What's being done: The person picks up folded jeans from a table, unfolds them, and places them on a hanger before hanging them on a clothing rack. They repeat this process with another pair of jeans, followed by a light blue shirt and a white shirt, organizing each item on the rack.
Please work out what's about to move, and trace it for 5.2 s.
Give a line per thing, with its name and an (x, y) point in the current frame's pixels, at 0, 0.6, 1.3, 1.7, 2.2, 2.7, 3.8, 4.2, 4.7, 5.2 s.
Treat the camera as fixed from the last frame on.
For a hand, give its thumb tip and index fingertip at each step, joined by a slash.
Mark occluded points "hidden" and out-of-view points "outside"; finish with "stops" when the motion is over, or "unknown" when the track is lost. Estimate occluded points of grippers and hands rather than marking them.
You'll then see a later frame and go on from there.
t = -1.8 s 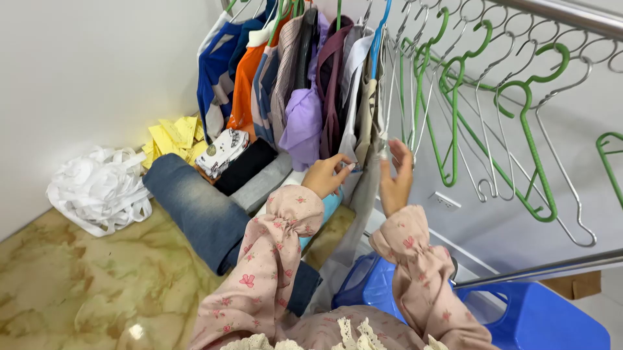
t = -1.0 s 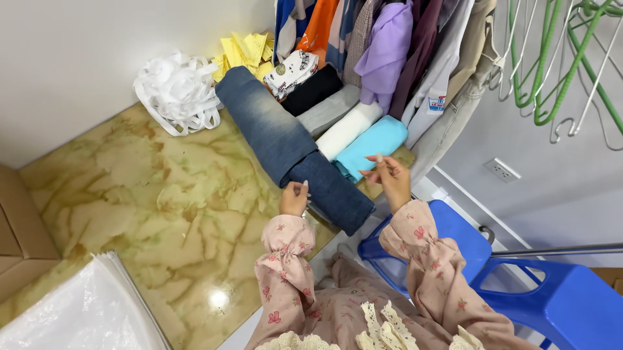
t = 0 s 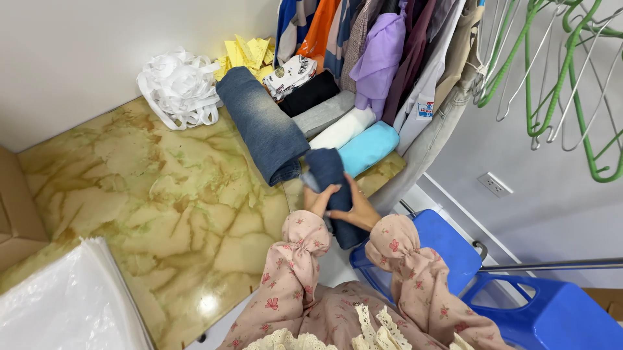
dark blue jeans: (334, 192) (390, 207) (453, 240) (446, 261) (463, 272) (442, 271) (428, 280) (407, 295) (430, 273) (442, 287)
left hand: (345, 183)/(323, 178) (340, 192)/(337, 187) (425, 247)/(418, 243) (415, 249)/(424, 254) (443, 263)/(412, 239) (438, 256)/(403, 241) (430, 252)/(411, 232) (397, 239)/(388, 230) (456, 283)/(441, 254) (424, 262)/(414, 254)
right hand: (326, 214)/(345, 171) (400, 206)/(400, 184) (461, 231)/(431, 217) (474, 253)/(448, 238) (471, 263)/(438, 245) (475, 280)/(446, 261) (454, 247)/(435, 234) (416, 311)/(412, 270) (457, 250)/(468, 243) (481, 271)/(483, 261)

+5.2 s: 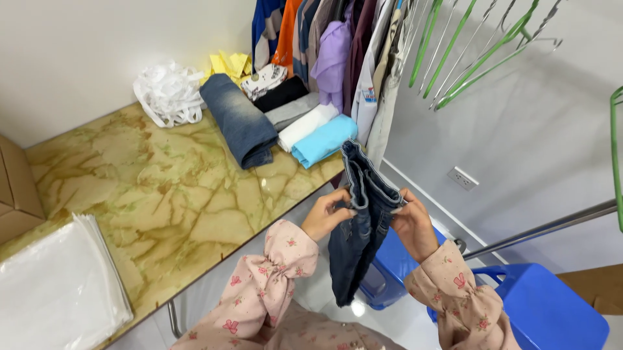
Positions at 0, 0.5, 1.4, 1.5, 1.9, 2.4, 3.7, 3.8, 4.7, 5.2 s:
dark blue jeans: (360, 222) (361, 187) (346, 142) (346, 141) (348, 143) (348, 143) (356, 207) (355, 213) (352, 241) (355, 245)
silver wire hanger: hidden hidden (440, 41) (440, 41) (438, 44) (442, 44) (444, 126) (428, 141) (345, 194) (341, 175)
left hand: (355, 212)/(348, 207) (324, 153)/(326, 155) (313, 109)/(314, 108) (312, 108)/(314, 108) (317, 113)/(318, 112) (320, 111)/(319, 112) (288, 156)/(279, 139) (283, 169)/(265, 137) (279, 166)/(254, 151) (283, 158)/(265, 150)
right hand: (395, 211)/(397, 202) (403, 156)/(400, 153) (414, 113)/(429, 105) (418, 113)/(437, 100) (415, 115)/(421, 99) (419, 112)/(414, 114) (472, 191)/(455, 193) (472, 195)/(455, 200) (459, 241)/(452, 250) (460, 248)/(462, 256)

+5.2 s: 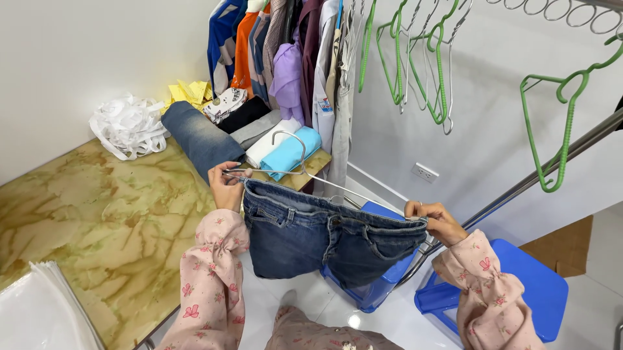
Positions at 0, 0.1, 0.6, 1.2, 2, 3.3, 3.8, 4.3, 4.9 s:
silver wire hanger: (307, 175) (305, 171) (305, 163) (310, 164) (316, 166) (323, 166) (328, 163) (353, 162) (357, 163)
left hand: (251, 169)/(233, 164) (250, 169)/(229, 166) (245, 167)/(226, 165) (244, 175)/(231, 177) (235, 177)/(231, 177) (233, 175)/(242, 184) (232, 179)/(232, 182) (256, 190)/(252, 184) (261, 215)/(276, 203)
right hand: (418, 223)/(422, 230) (415, 218)/(409, 227) (410, 218)/(397, 215) (412, 219)/(405, 219) (409, 216)/(401, 220) (401, 219)/(378, 206) (404, 213)/(389, 198) (419, 195)/(412, 183) (407, 176)/(406, 173)

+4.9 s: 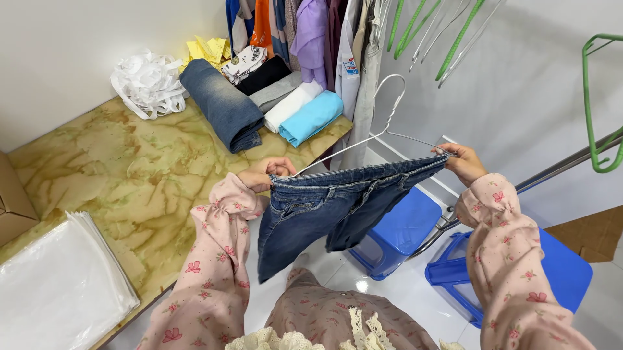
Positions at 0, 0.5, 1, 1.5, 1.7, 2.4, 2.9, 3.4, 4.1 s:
dark blue jeans: (343, 206) (332, 199) (345, 200) (348, 209) (346, 207) (349, 215) (349, 219) (350, 208) (349, 218)
silver wire hanger: (384, 134) (367, 129) (384, 148) (387, 158) (391, 160) (394, 164) (396, 162) (396, 155) (396, 152)
left hand: (280, 183)/(295, 173) (266, 148)/(268, 140) (293, 143)/(291, 139) (296, 145)/(286, 138) (289, 146)/(283, 144) (297, 182)/(295, 175) (298, 170)/(293, 157) (302, 194)/(304, 183) (301, 201)/(303, 190)
right hand: (436, 151)/(434, 147) (422, 171)/(414, 165) (393, 147)/(385, 155) (383, 156)/(387, 170) (385, 157)/(391, 173) (387, 161)/(396, 176) (390, 160)/(399, 176) (391, 155)/(397, 166) (380, 145)/(401, 162)

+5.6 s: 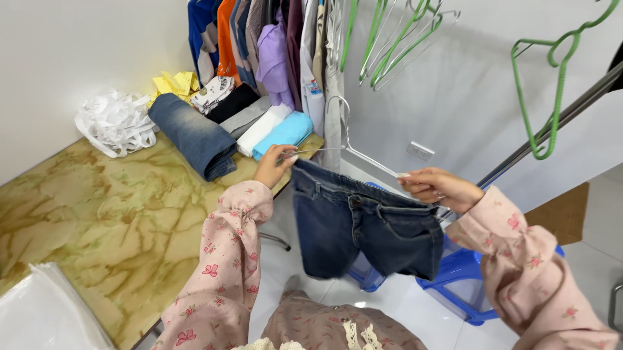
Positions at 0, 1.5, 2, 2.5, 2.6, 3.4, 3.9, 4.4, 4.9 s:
dark blue jeans: (360, 226) (364, 201) (350, 175) (342, 155) (343, 153) (360, 93) (351, 113) (345, 103) (345, 103)
silver wire hanger: (348, 149) (349, 88) (359, 66) (359, 57) (360, 55) outside (366, 22) (360, 25) (360, 25)
left hand: (294, 158)/(295, 148) (369, 122)/(370, 121) (363, 93)/(363, 83) (357, 65)/(353, 62) (357, 63)/(353, 63) (355, 62)/(354, 73) (339, 57)/(339, 62) (315, 87)/(322, 91) (277, 161)/(284, 162)
right hand: (402, 177)/(403, 187) (350, 107)/(346, 110) (352, 85)/(350, 90) (354, 78)/(350, 81) (356, 73)/(351, 77) (369, 29)/(361, 30) (362, 47)/(362, 43) (345, 72)/(345, 60) (317, 139)/(317, 134)

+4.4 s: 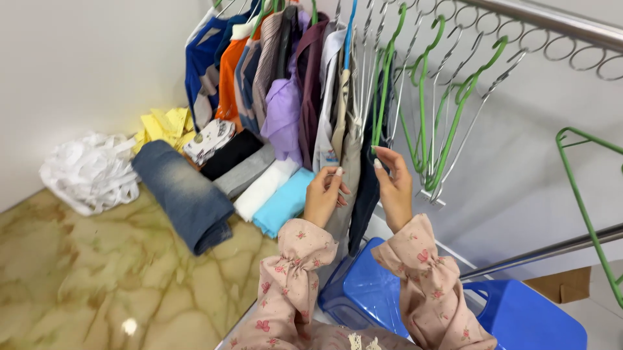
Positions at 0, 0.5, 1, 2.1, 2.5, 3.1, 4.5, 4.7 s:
faded blue jeans with pale patches: (183, 194) (183, 194) (183, 194) (164, 199) (150, 265) (195, 302) (278, 347) (277, 349)
left hand: (339, 172)/(345, 174) (287, 255)/(295, 254) (212, 266)/(217, 265) (200, 232)/(182, 232) (204, 277)/(206, 283) (185, 313)/(161, 313) (187, 334)/(163, 307) (164, 334)/(127, 312)
right hand: (377, 163)/(378, 148) (338, 239)/(340, 234) (309, 253)/(313, 240) (285, 231)/(285, 225) (201, 254)/(239, 245) (269, 251)/(267, 242) (411, 276)/(409, 265) (403, 278)/(400, 266)

